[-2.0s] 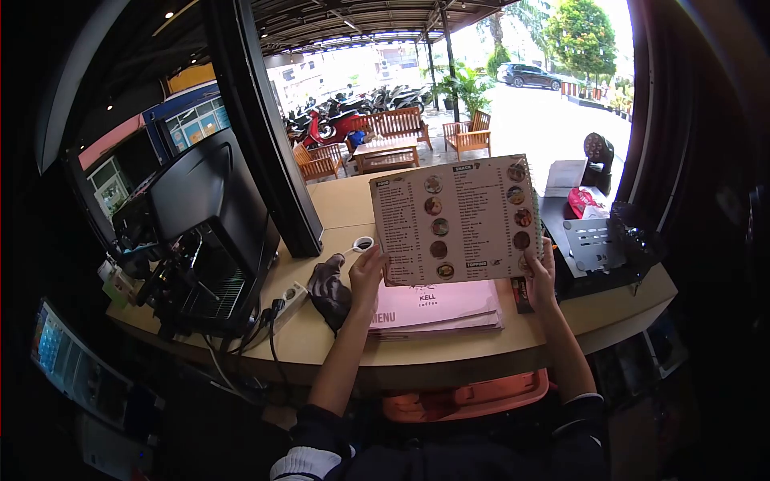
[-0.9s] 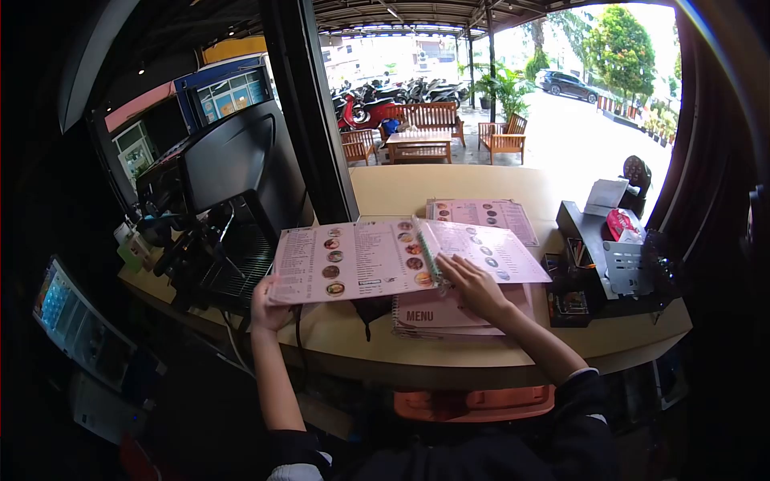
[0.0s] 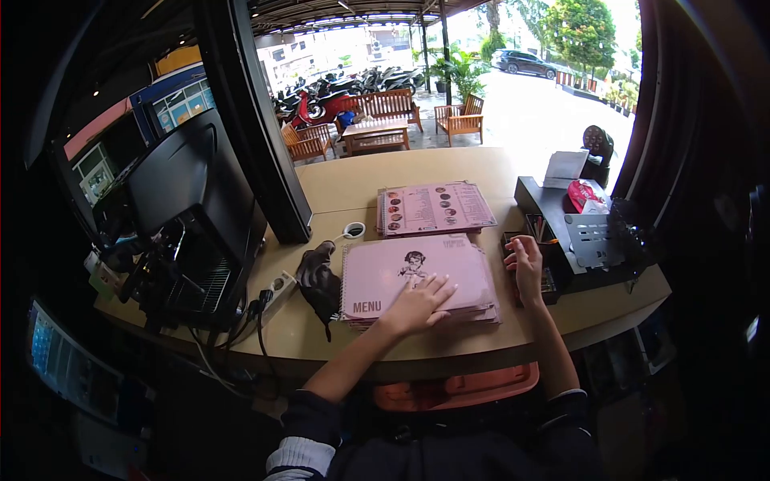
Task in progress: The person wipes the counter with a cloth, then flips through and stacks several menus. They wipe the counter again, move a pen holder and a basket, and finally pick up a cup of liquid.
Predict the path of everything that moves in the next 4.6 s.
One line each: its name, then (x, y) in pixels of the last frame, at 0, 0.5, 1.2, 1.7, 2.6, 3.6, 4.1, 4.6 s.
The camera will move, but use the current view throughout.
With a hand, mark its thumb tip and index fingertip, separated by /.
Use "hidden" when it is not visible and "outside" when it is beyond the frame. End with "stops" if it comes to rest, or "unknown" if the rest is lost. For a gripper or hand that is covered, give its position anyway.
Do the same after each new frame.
pink spiral-bound menu: (416, 275) (417, 279) (424, 292) stops
pink spiral-bound menu: (434, 207) (434, 207) (433, 205) (422, 203) (411, 181) (381, 191) (404, 215) (412, 247)
left hand: (448, 312)/(453, 283) (362, 277)/(356, 265) (405, 288)/(388, 261) (405, 289)/(389, 262) (372, 223)/(370, 219) (248, 208)/(263, 197) (339, 211)/(343, 199) (343, 232)/(347, 235)
right hand: (516, 238)/(512, 238) (472, 270)/(483, 255) (442, 229)/(441, 217) (449, 184)/(447, 177) (482, 161)/(476, 155) (491, 160)/(492, 155) (444, 151)/(447, 143) (478, 229)/(484, 212)

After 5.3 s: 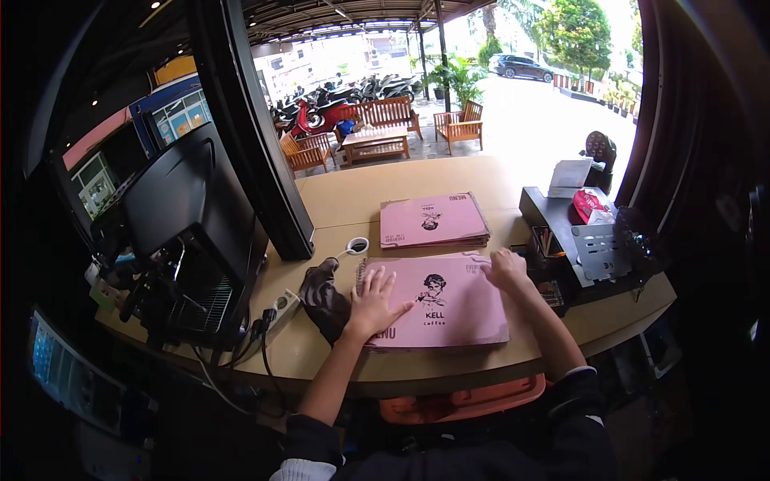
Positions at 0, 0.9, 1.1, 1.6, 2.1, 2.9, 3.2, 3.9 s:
pink spiral-bound menu: (432, 220) (427, 219) (426, 216) (462, 177) (443, 287) (436, 300) (434, 311) (434, 311)
pink spiral-bound menu: hidden hidden hidden (447, 224) (447, 224) (447, 224) (435, 216) (430, 217)
left hand: (409, 303)/(390, 269) (410, 302)/(389, 271) (410, 303)/(389, 270) (394, 283)/(381, 265) (378, 276)/(379, 264) (411, 310)/(393, 277) unknown
right hand: (480, 266)/(495, 258) (468, 232)/(482, 237) (475, 222)/(479, 228) (493, 83)/(490, 77) (381, 214)/(377, 191) (474, 266)/(485, 254) (472, 227)/(489, 230) (464, 236)/(478, 237)

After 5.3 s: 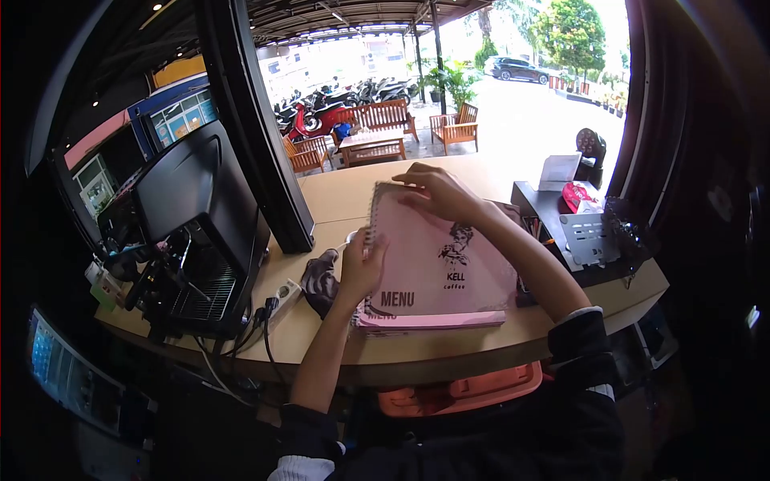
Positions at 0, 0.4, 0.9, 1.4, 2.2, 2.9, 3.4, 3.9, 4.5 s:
pink spiral-bound menu: (445, 255) (427, 285) (433, 292) stops
pink spiral-bound menu: hidden (427, 215) (427, 215) (424, 214) (425, 211) (422, 186) (448, 169) (467, 180) (432, 186)
left hand: (385, 233)/(384, 230) (368, 267)/(366, 274) (418, 286)/(404, 253) (414, 292)/(403, 260) unknown
right hand: (401, 195)/(398, 178) (420, 277)/(418, 256) (421, 264)/(423, 256) (439, 242)/(431, 219) (445, 233)/(433, 226) (438, 175)/(436, 173) (463, 148)/(467, 149) (499, 166)/(497, 168) (532, 180)/(532, 183)

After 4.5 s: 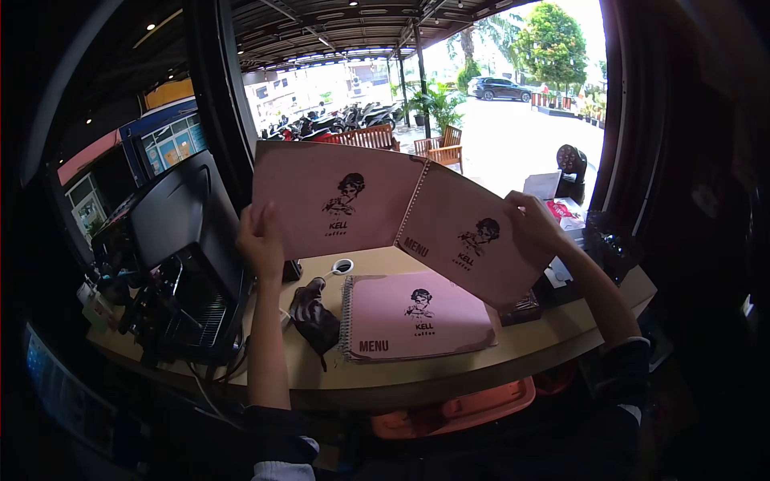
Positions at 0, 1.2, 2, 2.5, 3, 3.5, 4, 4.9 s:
pink spiral-bound menu: (409, 216) (366, 233) (412, 295) (414, 309) (414, 307) (423, 306) (427, 304) (420, 289)
stack of pink menus: (419, 319) (419, 319) (419, 319) (415, 316) (412, 315) (417, 316) (417, 313) (417, 278)
left hand: (271, 201)/(265, 200) (312, 229)/(291, 206) (355, 281)/(344, 277) (346, 285)/(343, 288) (347, 292)/(363, 308) (351, 285)/(368, 302) (353, 278)/(376, 298) (360, 305)/(353, 271)
right hand: (508, 204)/(508, 207) (401, 192)/(406, 187) (469, 271)/(471, 262) (469, 295)/(479, 282) (465, 305)/(480, 283) (472, 306)/(483, 286) (475, 306)/(483, 286) (467, 270)/(475, 247)

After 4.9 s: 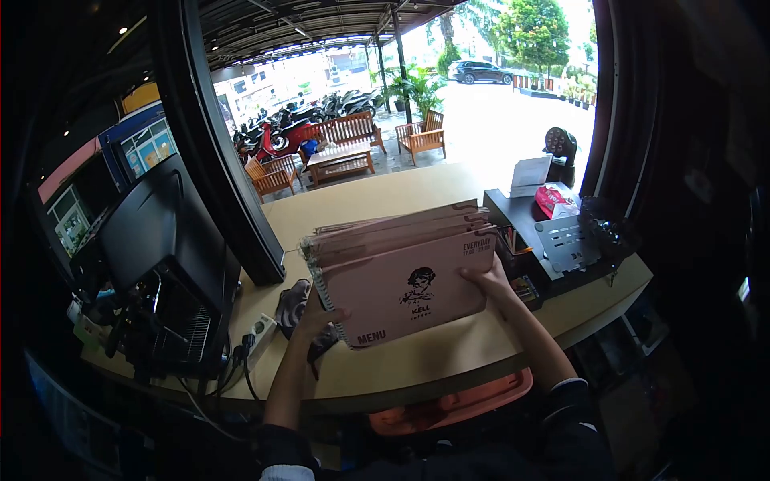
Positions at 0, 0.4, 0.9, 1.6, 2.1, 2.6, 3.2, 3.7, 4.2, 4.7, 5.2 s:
pink spiral-bound menu: (411, 292) (411, 302) (409, 313) (405, 308) (403, 270) (404, 252) (415, 207) (397, 194) (389, 191) stops
stack of pink menus: (407, 277) (405, 285) (401, 290) (394, 294) (397, 265) (402, 251) (414, 211) (400, 201) (392, 199) stops
dark cleaning cloth: (295, 307) (295, 307) (295, 307) (295, 307) (295, 307) (295, 307) (295, 307) (295, 307) (295, 307) (295, 307) (313, 313)
left hand: (347, 312)/(338, 273) (352, 325)/(338, 282) (353, 325)/(337, 283) (351, 318)/(331, 280) (338, 279)/(306, 261) (394, 289)/(405, 295) (385, 229)/(370, 230) (376, 243)/(366, 240) (376, 249)/(370, 245) (316, 288)/(312, 279) (283, 303)/(279, 280)
right hand: (461, 268)/(467, 242) (458, 280)/(469, 245) (402, 302)/(392, 221) (405, 294)/(397, 243) (403, 247)/(394, 218) (403, 223)/(403, 221) (440, 196)/(440, 209) (397, 201)/(395, 208) (385, 203)/(389, 210) (316, 262)/(317, 264) (303, 300)/(297, 293)

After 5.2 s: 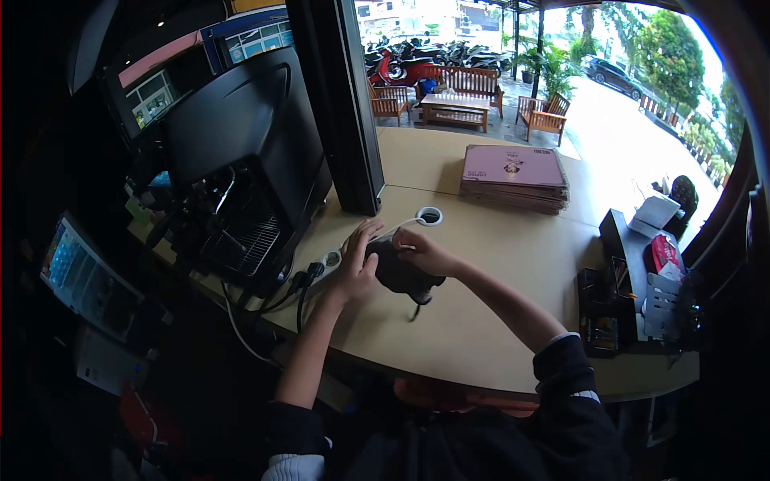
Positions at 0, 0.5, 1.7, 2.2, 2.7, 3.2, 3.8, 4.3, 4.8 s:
dark cleaning cloth: (402, 269) (536, 274) (566, 282) (541, 261) (489, 228) (448, 222) (432, 266) (371, 321) (375, 342)
left hand: (374, 249)/(379, 222) (473, 241)/(472, 239) (541, 281)/(553, 249) (509, 226)/(504, 211) (370, 260)/(363, 244) (359, 268)/(348, 246) (313, 278)/(304, 254) (310, 277)/(301, 250) (354, 281)/(342, 243)
right hand: (397, 252)/(393, 242) (554, 251)/(547, 239) (574, 256)/(554, 239) (584, 247)/(577, 241) (457, 224)/(455, 205) (428, 218)/(422, 209) (404, 251)/(406, 231) (352, 323)/(343, 301) (334, 343)/(332, 321)

